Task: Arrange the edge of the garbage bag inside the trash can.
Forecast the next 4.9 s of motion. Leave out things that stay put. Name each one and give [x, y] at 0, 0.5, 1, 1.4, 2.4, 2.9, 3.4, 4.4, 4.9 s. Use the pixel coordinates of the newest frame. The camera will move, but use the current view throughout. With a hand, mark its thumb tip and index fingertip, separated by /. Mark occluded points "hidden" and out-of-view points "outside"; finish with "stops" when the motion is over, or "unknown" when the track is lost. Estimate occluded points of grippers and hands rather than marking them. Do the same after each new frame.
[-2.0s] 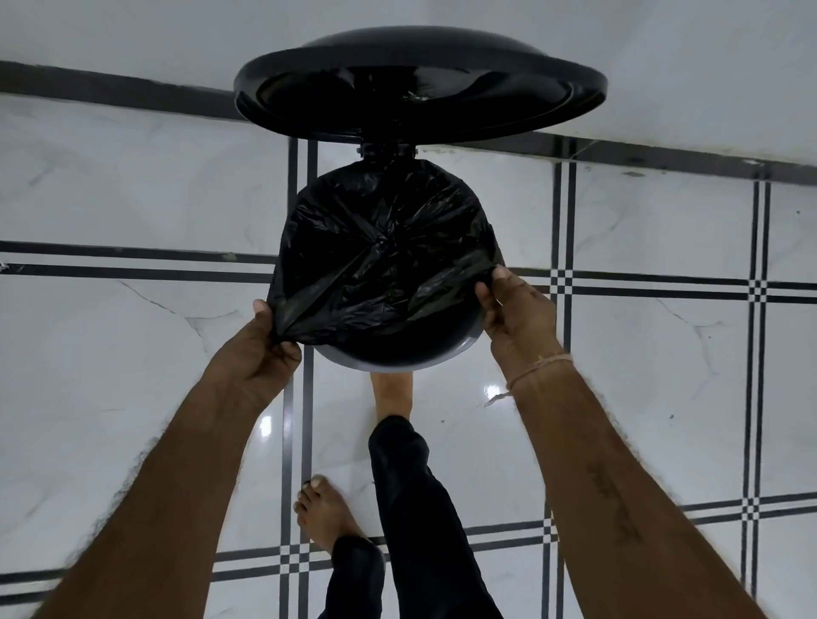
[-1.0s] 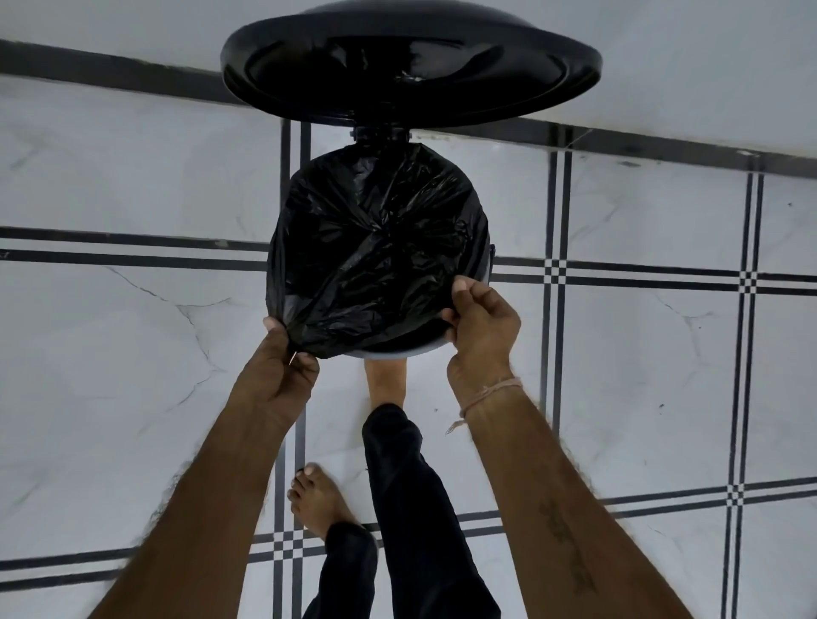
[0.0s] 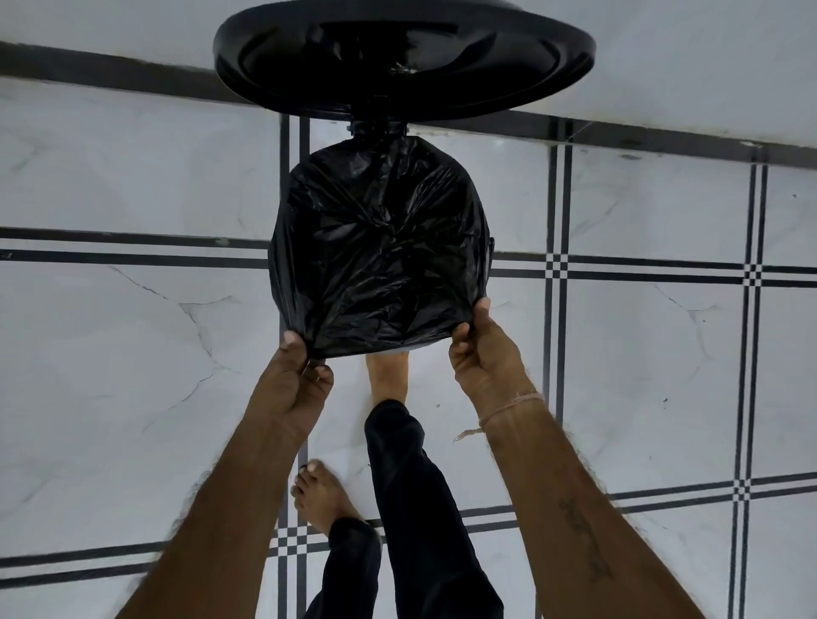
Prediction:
black garbage bag: [380, 246] [382, 244] [384, 243] [386, 242] [384, 240] [399, 243] [389, 248] [387, 244] [376, 244]
left hand: [299, 326]/[314, 326] [309, 322]/[320, 326] [277, 267]/[283, 273] [277, 261]/[279, 239] [275, 189]/[289, 211] [268, 195]/[284, 228] [269, 197]/[285, 228] [269, 194]/[282, 226] [295, 169]/[293, 200]
right hand: [478, 297]/[462, 304] [476, 310]/[456, 318] [495, 257]/[493, 272] [501, 234]/[492, 237] [451, 156]/[447, 175] [339, 243]/[352, 232] [354, 243]/[363, 239] [367, 213]/[373, 204] [422, 184]/[437, 188]

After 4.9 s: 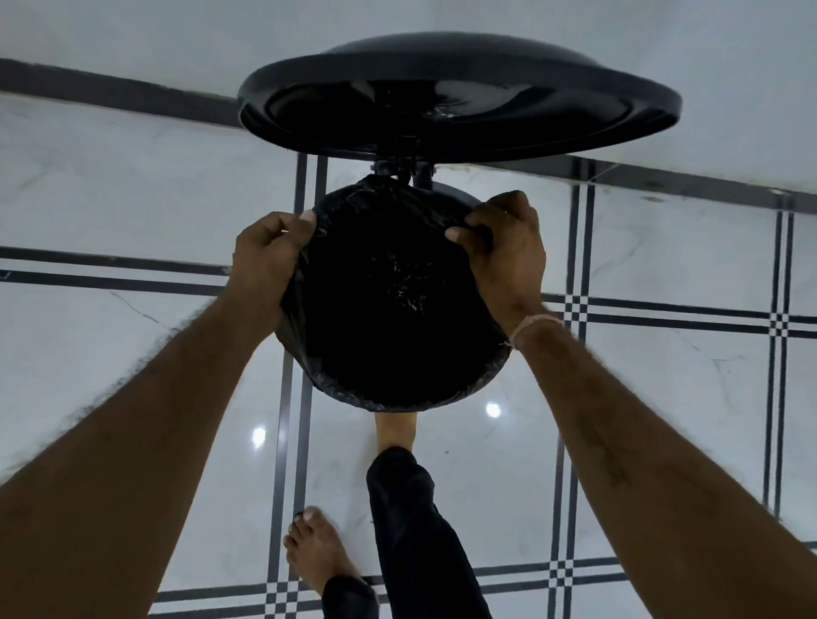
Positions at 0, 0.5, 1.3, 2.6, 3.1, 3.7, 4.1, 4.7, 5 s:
left hand: [314, 210]/[310, 243] [312, 201]/[305, 229] [289, 255]/[309, 272] [312, 371]/[337, 367] [315, 362]/[333, 357] [353, 379]/[363, 374] [318, 360]/[335, 347] [307, 346]/[326, 343] [306, 346]/[315, 333]
right hand: [449, 229]/[464, 234] [482, 171]/[478, 194] [511, 247]/[485, 266] [507, 352]/[484, 354] [507, 351]/[485, 348] [470, 375]/[466, 370] [500, 354]/[475, 348] [508, 339]/[483, 337] [497, 336]/[482, 332]

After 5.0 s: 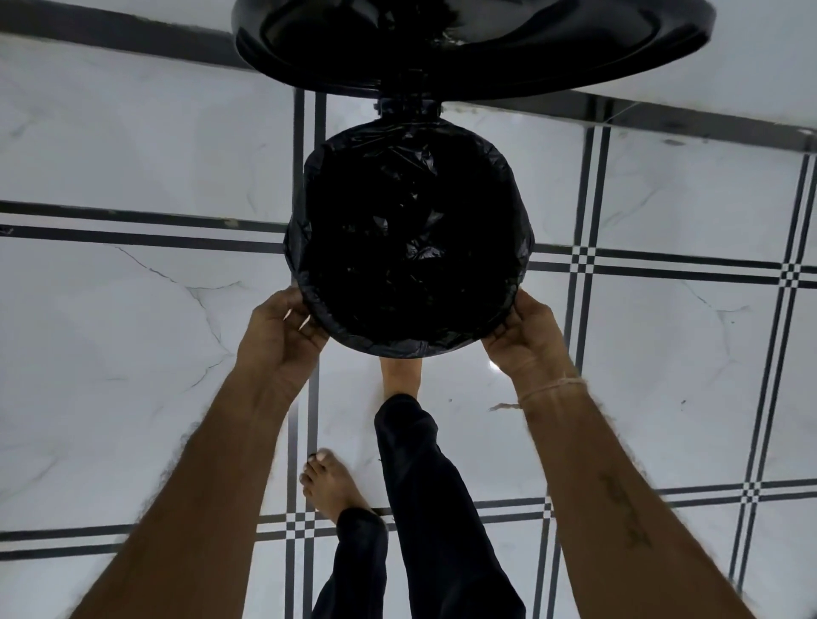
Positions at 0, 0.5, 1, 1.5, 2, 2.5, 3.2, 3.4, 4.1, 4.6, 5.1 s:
left hand: [311, 297]/[320, 284] [303, 264]/[324, 265] [292, 271]/[294, 264] [295, 198]/[311, 209] [310, 166]/[322, 181] [335, 139]/[337, 151] [350, 144]/[349, 159] [341, 123]/[347, 152] [294, 175]/[320, 163] [280, 207]/[312, 206] [292, 234]/[313, 229]
right hand: [501, 287]/[486, 283] [507, 271]/[488, 272] [520, 249]/[509, 266] [514, 206]/[505, 223] [506, 175]/[498, 187] [484, 142]/[478, 156] [454, 129]/[447, 148] [469, 118]/[459, 146] [521, 163]/[496, 175] [520, 192]/[493, 208] [527, 208]/[492, 224]

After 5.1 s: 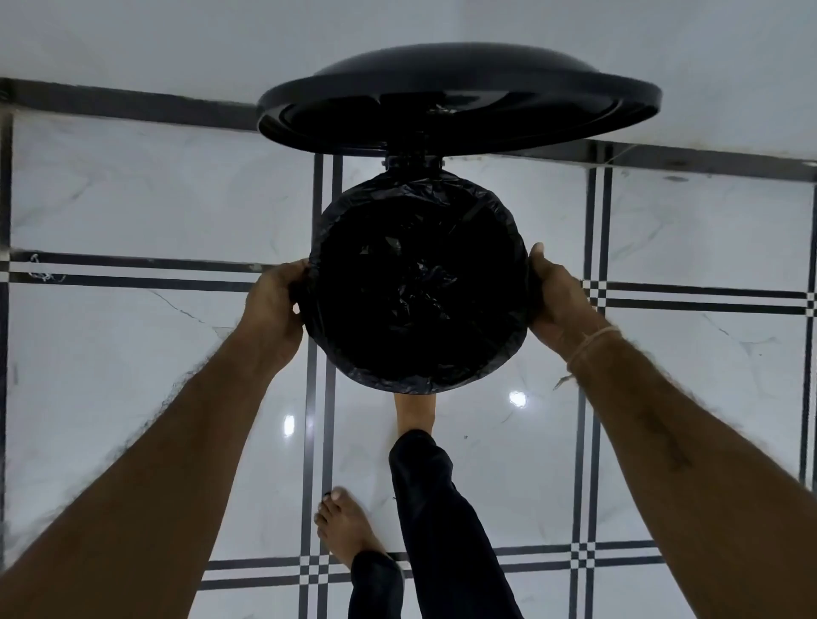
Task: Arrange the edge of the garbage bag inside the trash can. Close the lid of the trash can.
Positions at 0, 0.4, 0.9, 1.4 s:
round black trash can lid: [458, 100] [458, 100] [444, 104] [418, 292]
left hand: [309, 278]/[328, 273] [302, 263]/[332, 267] [247, 40]/[285, 100] [361, 305]/[308, 269]
right hand: [529, 247]/[496, 263] [543, 241]/[502, 265] [622, 28]/[566, 90] [484, 291]/[518, 254]

